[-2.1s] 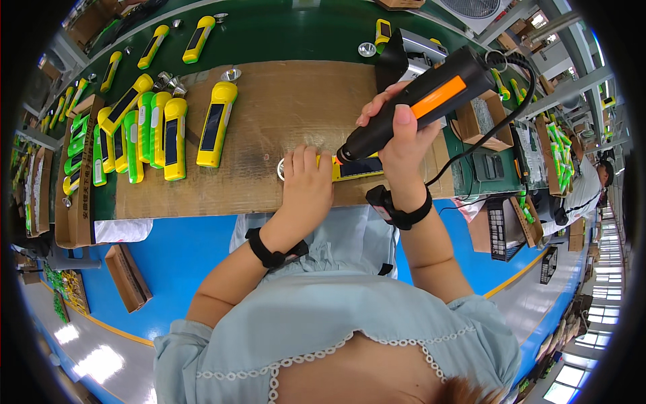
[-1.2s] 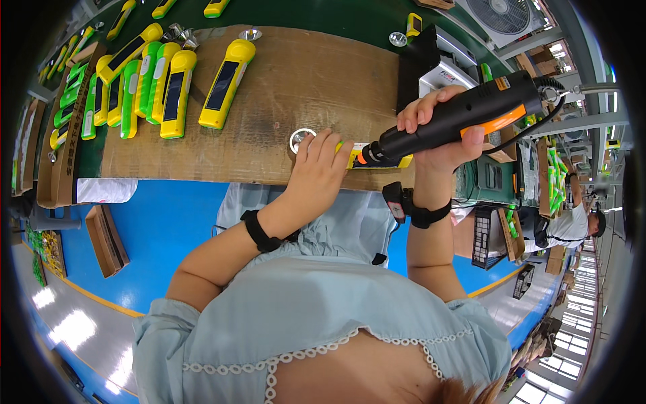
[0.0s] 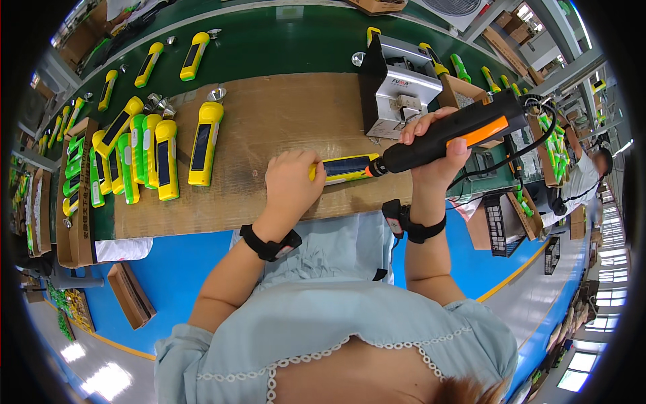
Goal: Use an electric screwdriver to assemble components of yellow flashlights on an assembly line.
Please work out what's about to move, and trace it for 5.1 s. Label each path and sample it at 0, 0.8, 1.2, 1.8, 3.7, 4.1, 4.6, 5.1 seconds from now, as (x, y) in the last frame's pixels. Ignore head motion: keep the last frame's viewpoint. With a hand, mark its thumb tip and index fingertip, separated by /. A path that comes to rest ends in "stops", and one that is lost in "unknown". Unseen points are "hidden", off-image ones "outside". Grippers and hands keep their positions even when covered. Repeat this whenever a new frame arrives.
black and orange electric screwdriver: (449, 133) (397, 104) (377, 99) (493, 108) (455, 155) (453, 154) (435, 148) (489, 133)
yellow solar flashlight: (331, 170) (332, 171) (329, 173) (331, 166) (365, 43) stops
yellow solar flashlight: (205, 143) (205, 143) (205, 143) (205, 143) (324, 175) stops
left hand: (320, 164)/(316, 165) (336, 183)/(322, 162) (331, 188)/(319, 162) (322, 191)/(312, 167) (347, 188)/(339, 161) stops
right hand: (463, 145)/(437, 114) (377, 106)/(373, 89) (350, 110)/(345, 96) (525, 139)/(481, 81) (450, 166)/(440, 129) (453, 167)/(442, 130) (420, 163)/(413, 133) (508, 137)/(483, 104)

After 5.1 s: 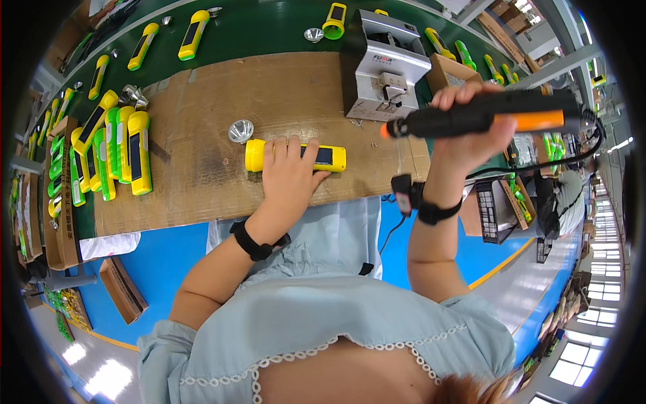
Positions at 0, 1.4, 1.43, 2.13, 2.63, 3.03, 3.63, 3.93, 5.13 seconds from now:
black and orange electric screwdriver: (482, 114) (409, 91) (410, 91) (493, 57) (462, 57) (437, 73) (360, 108) (341, 104) (451, 65)
yellow solar flashlight: (296, 157) (301, 165) (301, 165) (306, 166) (297, 165) (310, 156) (306, 157) (300, 157) (314, 156)
left hand: (322, 173)/(315, 141) (345, 174)/(339, 149) (346, 175)/(339, 150) (331, 169)/(323, 141) (278, 181)/(272, 150) (302, 170)/(297, 143) (305, 170)/(298, 142) (305, 170)/(296, 141) (284, 176)/(289, 144)
right hand: (505, 119)/(475, 81) (381, 88)/(381, 84) (378, 88)/(380, 85) (486, 37)/(488, 31) (478, 32)/(469, 33) (472, 49)/(431, 37) (374, 115)/(350, 80) (321, 128)/(316, 90) (474, 45)/(436, 40)

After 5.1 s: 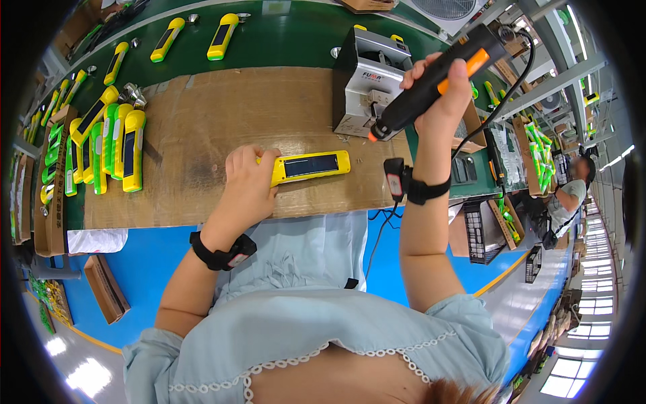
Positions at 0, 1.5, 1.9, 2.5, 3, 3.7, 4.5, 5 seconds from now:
black and orange electric screwdriver: (439, 83) (316, 77) (462, 122) (436, 140) (459, 74) (429, 118) (397, 112) (372, 108)
yellow solar flashlight: (301, 167) (278, 162) (288, 143) (312, 26) stops
yellow solar flashlight: (222, 36) (222, 36) (222, 36) (233, 33) (225, 148) (269, 151) (267, 150) (264, 147)
left hand: (271, 186)/(278, 154) (271, 186)/(274, 150) (274, 185)/(264, 155) (235, 56)/(212, 51) (247, 197)/(236, 158) (321, 174)/(317, 146) (305, 175)/(312, 141) (309, 176)/(310, 145)
right hand: (461, 62)/(426, 58) (292, 100)/(292, 79) (500, 163)/(443, 98) (432, 151)/(423, 126) (461, 61)/(449, 57) (440, 129)/(404, 95) (399, 120)/(373, 94) (337, 117)/(346, 101)

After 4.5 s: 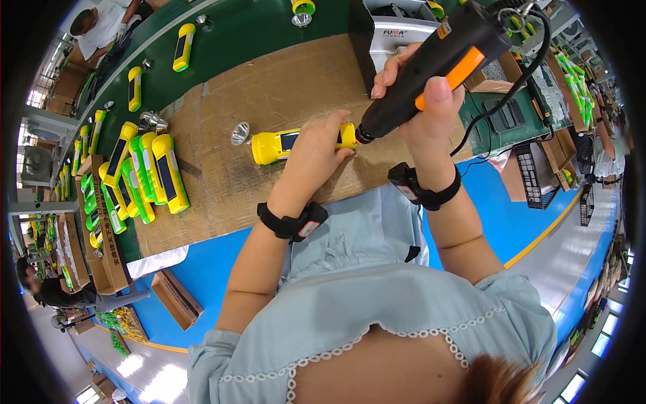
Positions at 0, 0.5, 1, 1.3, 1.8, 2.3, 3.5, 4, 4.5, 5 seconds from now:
black and orange electric screwdriver: (432, 73) (403, 73) (515, 58) (483, 24) (459, 65) (404, 60) (476, 22) (422, 105) (396, 97) (395, 96)
yellow solar flashlight: (303, 142) (299, 141) (305, 141) (313, 154) (312, 161) (309, 160) (308, 163) (337, 156) (334, 160) (333, 159)
left hand: (350, 151)/(348, 117) (354, 152)/(347, 121) (352, 149)/(348, 122) (356, 153)/(349, 128) (359, 161)/(351, 133) (359, 157)/(350, 129) (296, 184)/(283, 152) (339, 163)/(327, 138) stops
right hand: (438, 85)/(399, 56) (367, 92)/(372, 70) (547, 63)/(508, 28) (483, 7)/(466, 3) (498, 63)/(430, 39) (403, 61)/(373, 49) outside/(466, 0) (485, 112)/(401, 68) (439, 93)/(381, 64) (419, 91)/(379, 63)

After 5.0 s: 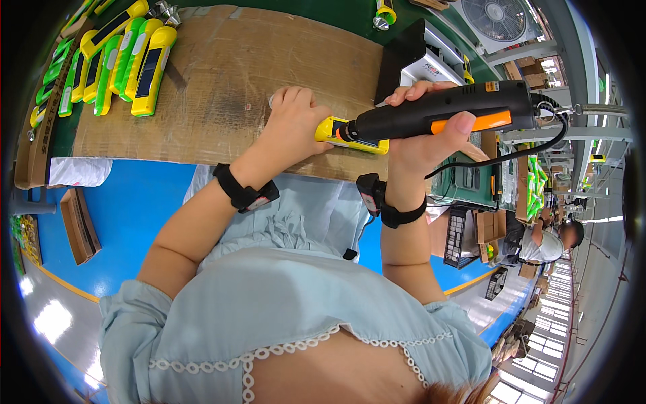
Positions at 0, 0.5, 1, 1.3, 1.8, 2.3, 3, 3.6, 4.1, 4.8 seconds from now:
black and orange electric screwdriver: (439, 112) (450, 120) (449, 125) (463, 130) (512, 109) (497, 96) (480, 106) (473, 99) (452, 83) (414, 60)
yellow solar flashlight: (343, 133) (344, 129) (342, 128) (350, 127) (409, 124) (450, 136) (451, 147) (444, 141) (387, 126) (356, 124)
left hand: (325, 145)/(329, 117) (327, 145)/(324, 132) (328, 142)/(328, 134) (326, 138)/(331, 130) (327, 134)/(327, 131) (320, 126)/(323, 123) (321, 137)/(325, 133) (323, 137)/(334, 119) (327, 148)/(327, 118) (324, 148)/(327, 114)
right hand: (467, 118)/(434, 84) (495, 134)/(454, 88) (501, 143)/(455, 91) (512, 148)/(471, 98) (538, 103)/(524, 95) (516, 83)/(497, 76) (497, 104)/(463, 76) (492, 103)/(451, 69) (474, 87)/(432, 54) (406, 56)/(384, 45)

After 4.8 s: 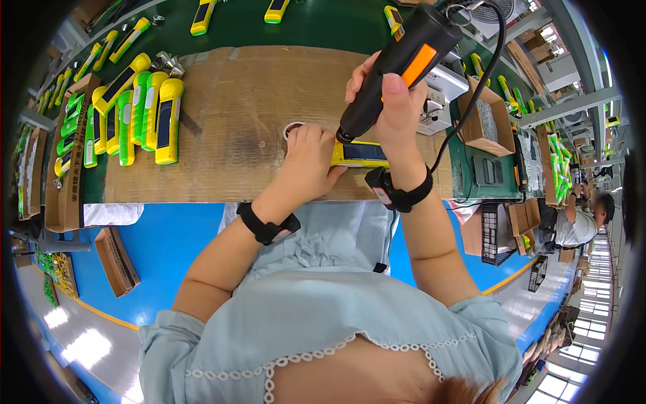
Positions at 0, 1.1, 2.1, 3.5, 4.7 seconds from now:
black and orange electric screwdriver: (399, 73) (422, 113) (490, 131) (521, 100) (468, 130)
yellow solar flashlight: (348, 154) (351, 155) (351, 35) (386, 6) (386, 6)
yellow solar flashlight: (277, 9) (277, 9) (277, 9) (280, 89) (341, 139)
left hand: (340, 167)/(337, 135) (335, 159)/(335, 133) (355, 76)/(328, 56) (259, 134)/(249, 103) (367, 163)/(360, 134)
right hand: (388, 73)/(369, 63) (424, 120)/(403, 91) (523, 166)/(482, 106) (523, 95)/(515, 82) (476, 149)/(452, 109)

